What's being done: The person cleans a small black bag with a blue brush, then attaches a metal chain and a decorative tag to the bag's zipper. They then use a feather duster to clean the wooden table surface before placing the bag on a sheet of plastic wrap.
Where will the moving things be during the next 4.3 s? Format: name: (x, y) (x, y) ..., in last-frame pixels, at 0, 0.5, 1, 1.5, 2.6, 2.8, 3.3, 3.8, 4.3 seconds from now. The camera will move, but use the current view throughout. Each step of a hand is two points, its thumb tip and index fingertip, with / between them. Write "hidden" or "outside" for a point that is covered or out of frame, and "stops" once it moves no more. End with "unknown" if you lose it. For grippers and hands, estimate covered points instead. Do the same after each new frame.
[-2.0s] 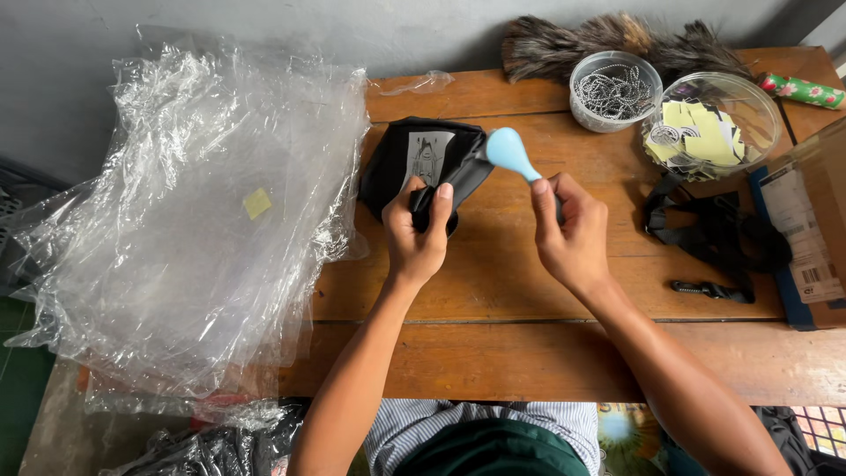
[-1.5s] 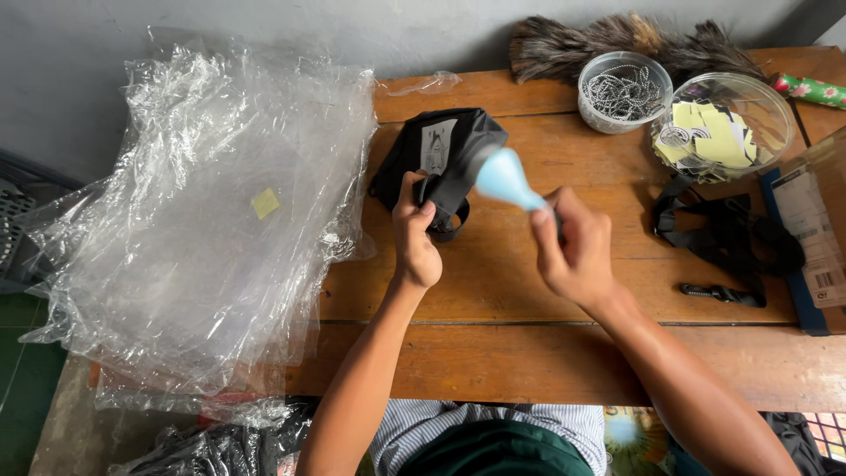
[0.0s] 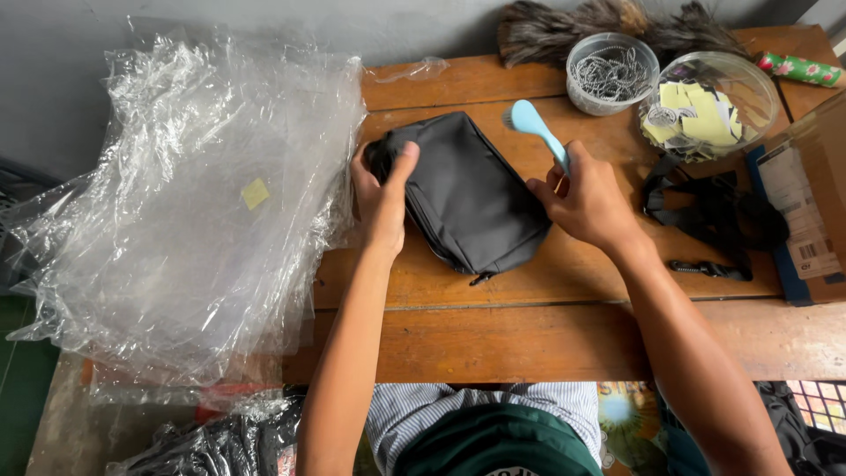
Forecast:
small black bag: (463, 196) (474, 202) (493, 217) (515, 211) stops
light blue brush: (542, 132) (527, 200) (528, 175) (534, 152) (531, 142) (494, 176) (482, 195) (487, 192) (522, 163)
left hand: (415, 143)/(370, 139) (447, 190)/(405, 134) (445, 186)/(438, 152) (449, 186)/(451, 164) (447, 177)/(449, 160) stops
right hand: (532, 184)/(558, 177) (539, 185)/(563, 202) (546, 168)/(561, 176) (556, 155)/(564, 162) (548, 155)/(557, 161) (516, 182)/(525, 187) (502, 196)/(512, 201) (506, 199)/(518, 199) (539, 171)/(556, 176)

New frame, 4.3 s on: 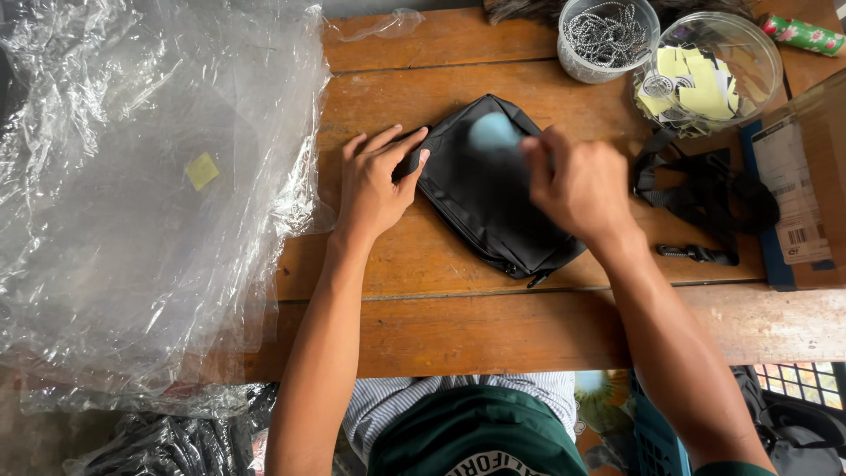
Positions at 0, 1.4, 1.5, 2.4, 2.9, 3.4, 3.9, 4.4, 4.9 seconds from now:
small black bag: (500, 189) (490, 214) (485, 238) (472, 210) (467, 207) (466, 211) (462, 214) (442, 240) (446, 242)
light blue brush: (508, 138) (503, 232) (495, 243) (488, 222) (507, 240) (480, 187) (440, 216) (440, 198) (464, 163)
left hand: (424, 154)/(426, 132) (438, 175)/(416, 120) (437, 183)/(434, 151) (423, 157)/(423, 146) (418, 155)/(418, 147) (431, 162)/(406, 161) (406, 165)/(410, 168) (410, 173)/(416, 178) (408, 170)/(415, 182)
right hand: (526, 147)/(544, 152) (525, 216)/(514, 232) (512, 225)/(499, 227) (505, 200)/(517, 219) (523, 223)/(519, 222) (507, 179)/(513, 180) (459, 201)/(469, 207) (467, 184)/(466, 189) (495, 157)/(494, 163)

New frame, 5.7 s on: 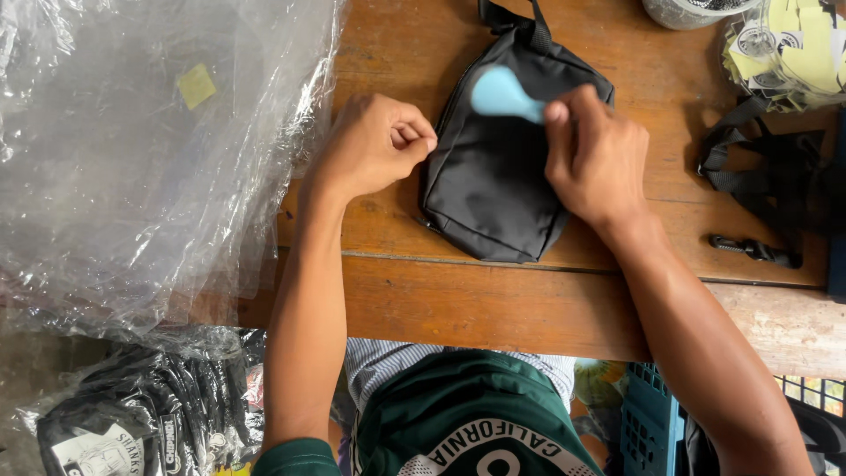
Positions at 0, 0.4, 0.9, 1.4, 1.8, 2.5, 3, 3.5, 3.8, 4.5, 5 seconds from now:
small black bag: (509, 152) (520, 154) (525, 118) (520, 125) (517, 123) (512, 108) (502, 53) (502, 161) (517, 156) (504, 160) (530, 136)
light blue brush: (518, 102) (522, 81) (485, 135) (517, 91) (553, 56) (595, 13) (600, 33) (583, 60) (603, 40) (474, 138) (475, 146)
left hand: (428, 143)/(436, 148) (448, 192)/(427, 187) (447, 129)/(447, 136) (442, 130)/(443, 137) (442, 132)/(440, 138) (433, 120)/(425, 132) (479, 115)/(471, 84) (483, 99)/(461, 28) (442, 106)/(441, 56) (426, 92)/(425, 105) (465, 102)/(454, 85)
right hand: (554, 109)/(562, 117) (562, 101)/(557, 116) (517, 131)/(523, 144) (545, 97)/(558, 124) (556, 75)/(580, 78) (618, 52)/(610, 71) (560, 90)/(617, 69) (553, 125)/(622, 45) (594, 88)/(657, 27) (492, 163)/(512, 161) (489, 174)/(511, 173)

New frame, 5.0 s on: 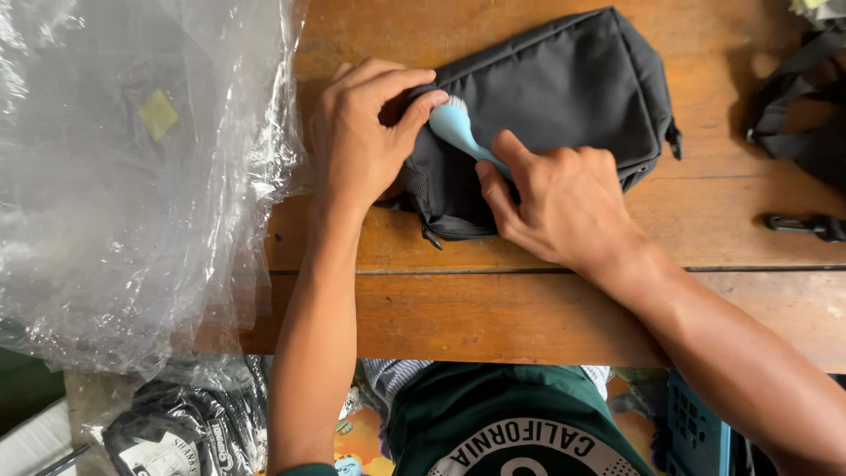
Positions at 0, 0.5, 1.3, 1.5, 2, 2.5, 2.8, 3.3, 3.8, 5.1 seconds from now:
light blue brush: (467, 139) (463, 159) (478, 119) (474, 121) (469, 125) (474, 121) (491, 101) (567, 28) (509, 79) (564, 46)
left hand: (446, 92)/(432, 72) (430, 79)/(432, 96) (423, 85)/(429, 90) (423, 89)/(432, 90) (422, 88)/(432, 91) (417, 91)/(435, 87) (424, 92)/(436, 90) (428, 100)/(444, 82) (432, 98)/(443, 79) (435, 120)/(425, 123)
right hand: (487, 170)/(513, 164) (488, 178)/(513, 179) (499, 146)/(507, 145) (499, 150)/(505, 137) (493, 152)/(501, 151) (493, 143)/(500, 135) (503, 128)/(512, 121) (574, 63)/(584, 53) (536, 112)/(549, 98) (573, 75)/(593, 63)

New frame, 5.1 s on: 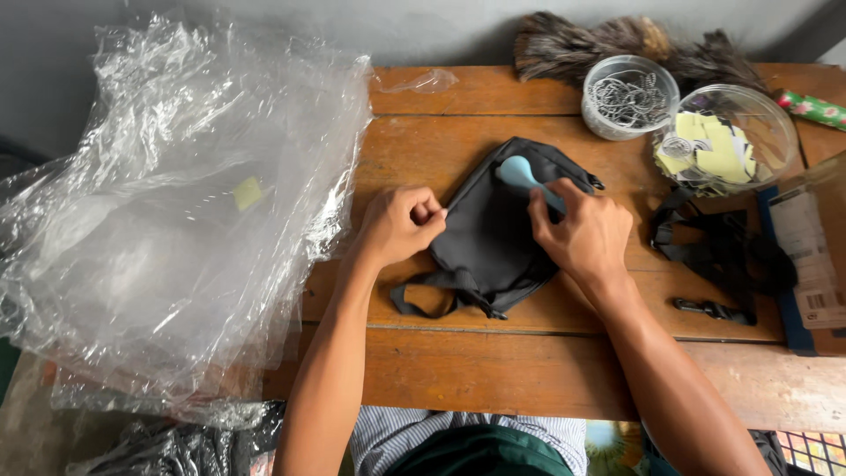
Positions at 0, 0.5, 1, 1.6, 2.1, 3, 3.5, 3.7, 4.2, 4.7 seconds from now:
small black bag: (500, 230) (507, 234) (532, 251) (523, 250) (513, 236) (482, 166) (500, 167) (503, 180) (512, 197) (536, 206)
light blue brush: (529, 182) (500, 202) (473, 220) (496, 198) (538, 176) (495, 263) (558, 227) (536, 257) (570, 216) (535, 209)
left hand: (445, 218)/(437, 219) (446, 185)/(433, 150) (455, 199)/(459, 199) (448, 201)/(452, 201) (444, 189)/(442, 184) (437, 203)/(444, 198) (448, 203)/(447, 215) (463, 224)/(449, 230) (473, 224)/(466, 233) (492, 240)/(460, 216)
right hand: (535, 199)/(548, 194) (499, 249)/(525, 221) (492, 230)/(511, 242) (508, 213)/(517, 222) (553, 196)/(563, 204) (489, 231)/(498, 250) (526, 225)/(568, 252) (506, 246)/(550, 266) (520, 231)/(570, 252) (505, 234)/(552, 244)

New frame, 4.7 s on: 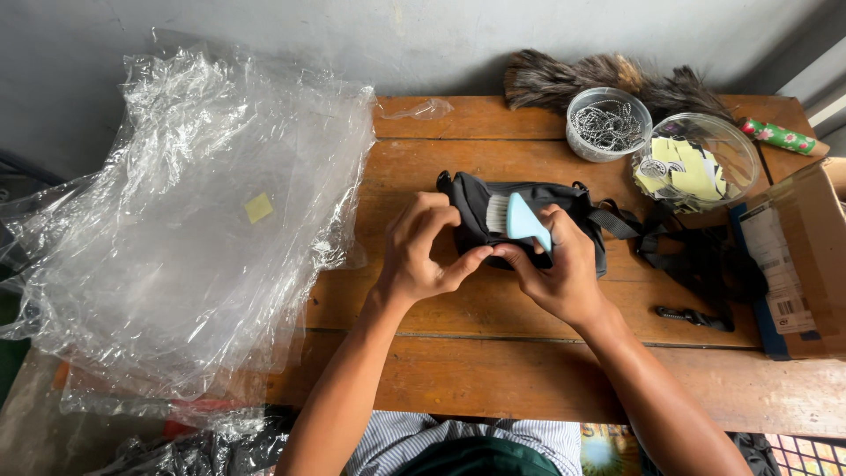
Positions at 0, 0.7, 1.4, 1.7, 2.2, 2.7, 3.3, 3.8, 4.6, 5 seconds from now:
small black bag: (526, 218) (503, 203) (499, 179) (499, 182) (479, 214) (431, 259) (424, 264) (413, 241) (466, 216) (465, 199)
light blue brush: (526, 222) (473, 235) (504, 199) (608, 156) (591, 190) (537, 257) (518, 253) (537, 192) (588, 181) (520, 223)
left hand: (487, 248)/(458, 227) (412, 195)/(431, 205) (429, 200)/(413, 197) (440, 201)/(418, 198) (476, 249)/(476, 215) (489, 252)/(494, 208) (470, 232)/(480, 221) (457, 218)/(458, 204) (482, 244)/(467, 244) (468, 221)/(453, 219)
right hand: (499, 245)/(542, 253) (506, 250)/(506, 263) (519, 223)/(527, 235) (575, 183)/(594, 194) (518, 215)/(570, 210) (472, 266)/(519, 248) (494, 249)/(524, 265) (487, 247)/(524, 223) (513, 225)/(555, 224) (550, 239)/(532, 251)

